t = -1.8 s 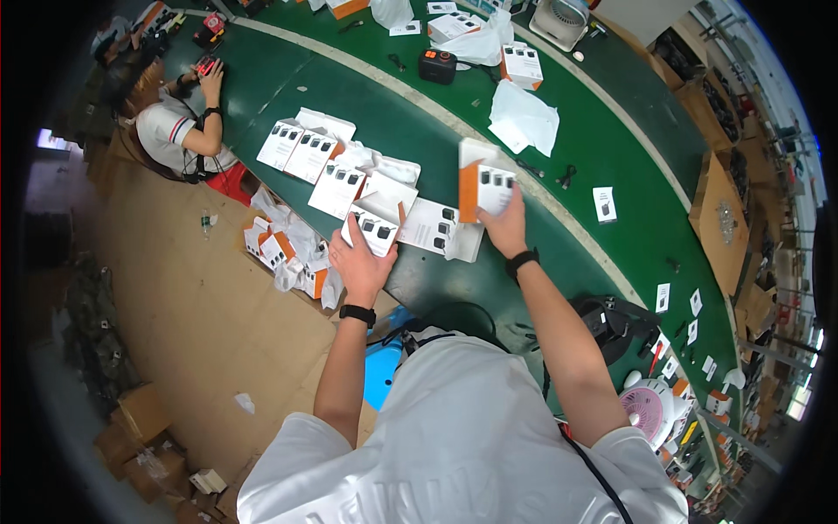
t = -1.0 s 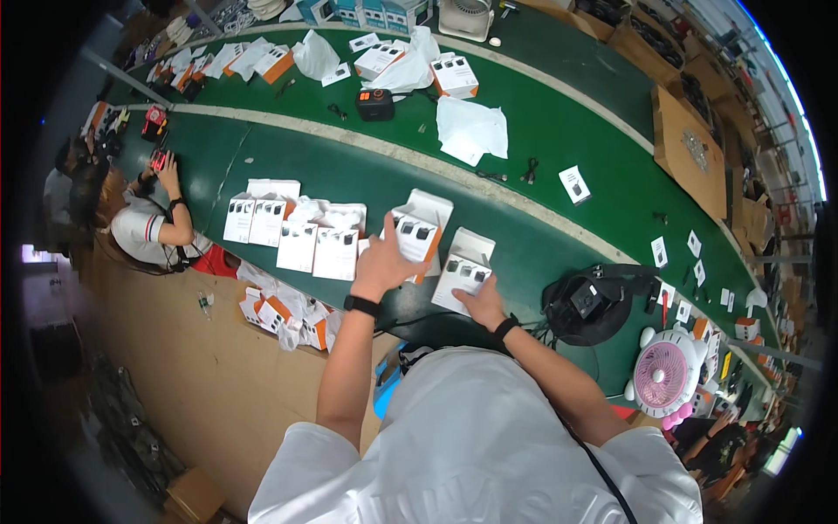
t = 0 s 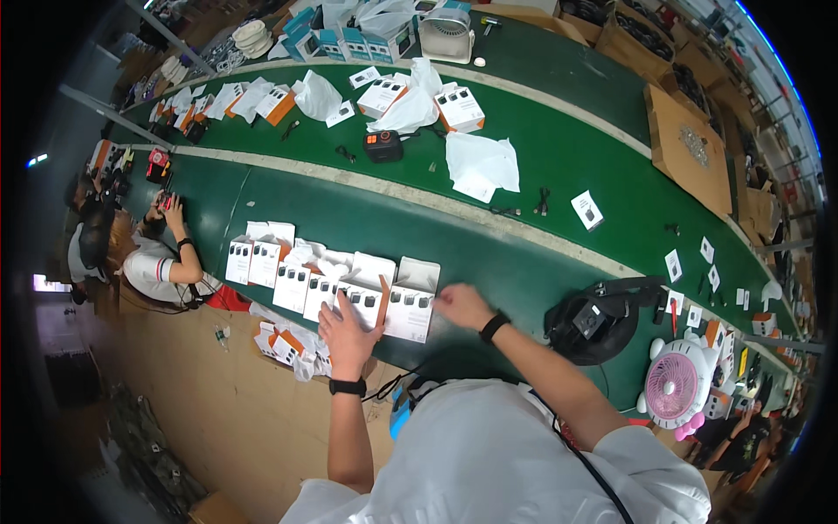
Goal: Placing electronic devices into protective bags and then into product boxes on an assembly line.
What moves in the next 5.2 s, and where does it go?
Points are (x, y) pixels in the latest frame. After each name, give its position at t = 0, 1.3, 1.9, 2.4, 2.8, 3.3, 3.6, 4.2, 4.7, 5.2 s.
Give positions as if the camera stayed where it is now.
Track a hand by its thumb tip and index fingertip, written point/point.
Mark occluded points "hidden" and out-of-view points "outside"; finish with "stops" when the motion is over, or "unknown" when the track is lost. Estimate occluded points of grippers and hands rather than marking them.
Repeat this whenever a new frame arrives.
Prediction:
white and orange product box: (361, 301) (325, 283) stops
white and orange product box: (458, 107) (458, 107) (458, 107) (458, 107) (458, 107) (504, 145) (523, 149) (511, 180) (497, 213) (530, 197)
black and orange electronic device: (384, 145) (372, 138) (464, 192) (493, 251) hidden hidden hidden hidden hidden hidden
white protective bag: (482, 161) (337, 209) (387, 200) (459, 212) (590, 250) (602, 325) (585, 279) (512, 219) (494, 239) (533, 219)
left hand: (378, 327)/(335, 293) (322, 219)/(327, 228) (386, 199)/(382, 214) (486, 257)/(485, 256) (565, 215)/(567, 216) (477, 152)/(470, 142) (518, 159)/(502, 152) (494, 242)/(498, 218) (482, 261)/(472, 231) (505, 220)/(518, 206)
right hand: (432, 303)/(441, 296) (385, 154)/(383, 136) (491, 209)/(473, 197) (478, 266)/(496, 227) (592, 272)/(589, 253) (619, 343)/(614, 326) (603, 296)/(598, 279) (517, 231)/(521, 213) (506, 253)/(511, 231) (552, 264)/(567, 245)

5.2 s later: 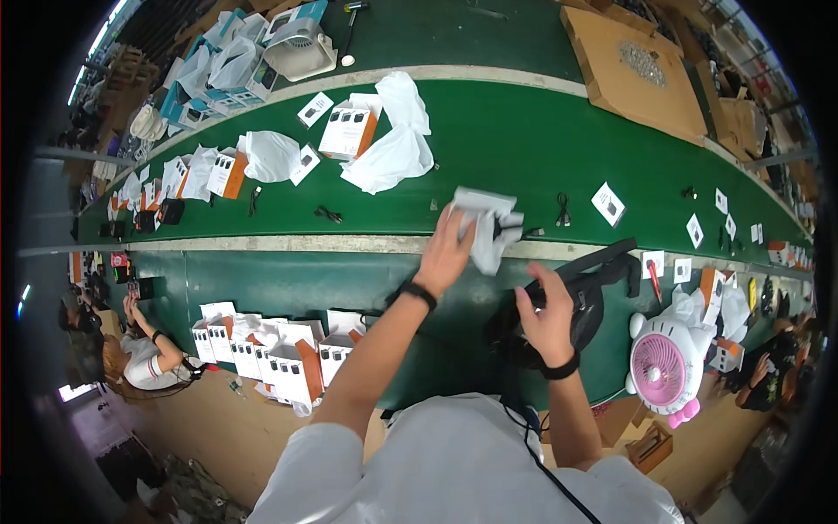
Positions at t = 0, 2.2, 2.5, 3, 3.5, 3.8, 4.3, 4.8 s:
white and orange product box: (482, 214) (570, 172) stops
white and orange product box: (350, 130) (508, 341) (506, 347) (445, 370) (367, 302) (351, 318) (355, 294) (355, 294)
white protective bag: (490, 241) (587, 167) stops
white protective bag: (389, 159) (495, 285) (446, 349) (401, 422) hidden hidden hidden hidden
white protective bag: (268, 155) (268, 155) (268, 155) (268, 155) (268, 155) (268, 155) (341, 145) (395, 180)
left hand: (463, 241)/(474, 222) (502, 318)/(482, 307) (452, 376)/(447, 368) (401, 446)/(409, 442) (303, 442)/(300, 436) (349, 405)/(328, 385) (361, 186)/(341, 166) (386, 214)/(381, 211)
right hand: (521, 291)/(534, 266) (474, 353)/(496, 302) (474, 404)/(493, 358) (419, 452)/(413, 411) (354, 359)/(373, 341) (430, 347)/(445, 323) (448, 279)/(481, 262) (447, 280)/(478, 262)

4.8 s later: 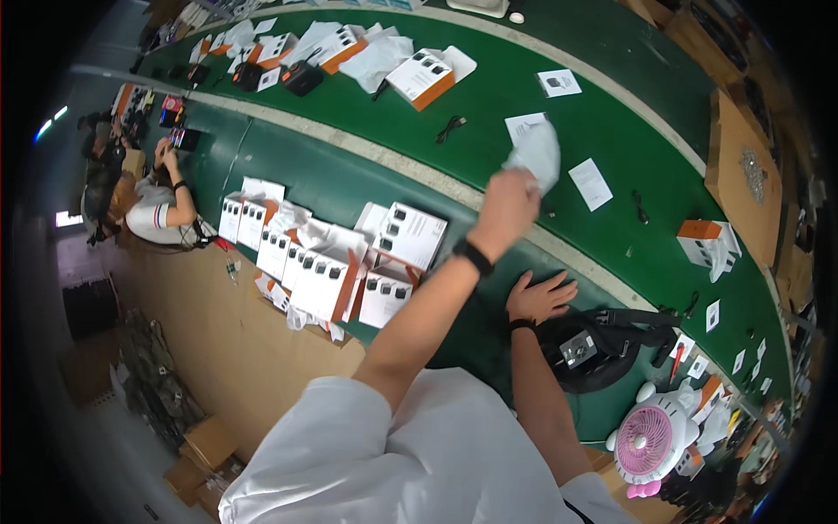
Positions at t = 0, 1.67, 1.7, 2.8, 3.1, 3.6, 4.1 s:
white and orange product box: (386, 295) (386, 295) (386, 295) (385, 297) (389, 293) (390, 281) (383, 264)
white protective bag: (534, 156) (400, 282) (408, 278) (390, 260) (394, 255) (388, 258) hidden
left hand: (531, 191)/(526, 185) (378, 329)/(327, 288) (377, 330)/(325, 289) (369, 324)/(384, 315) (371, 323)/(384, 313) (366, 317)/(380, 302) (377, 305)/(381, 283)
right hand: (531, 274)/(567, 273) (401, 286)/(428, 276) (415, 276)/(434, 272) (399, 236)/(392, 255) (417, 249)/(414, 240) (412, 285)/(410, 281) (448, 252)/(445, 244)

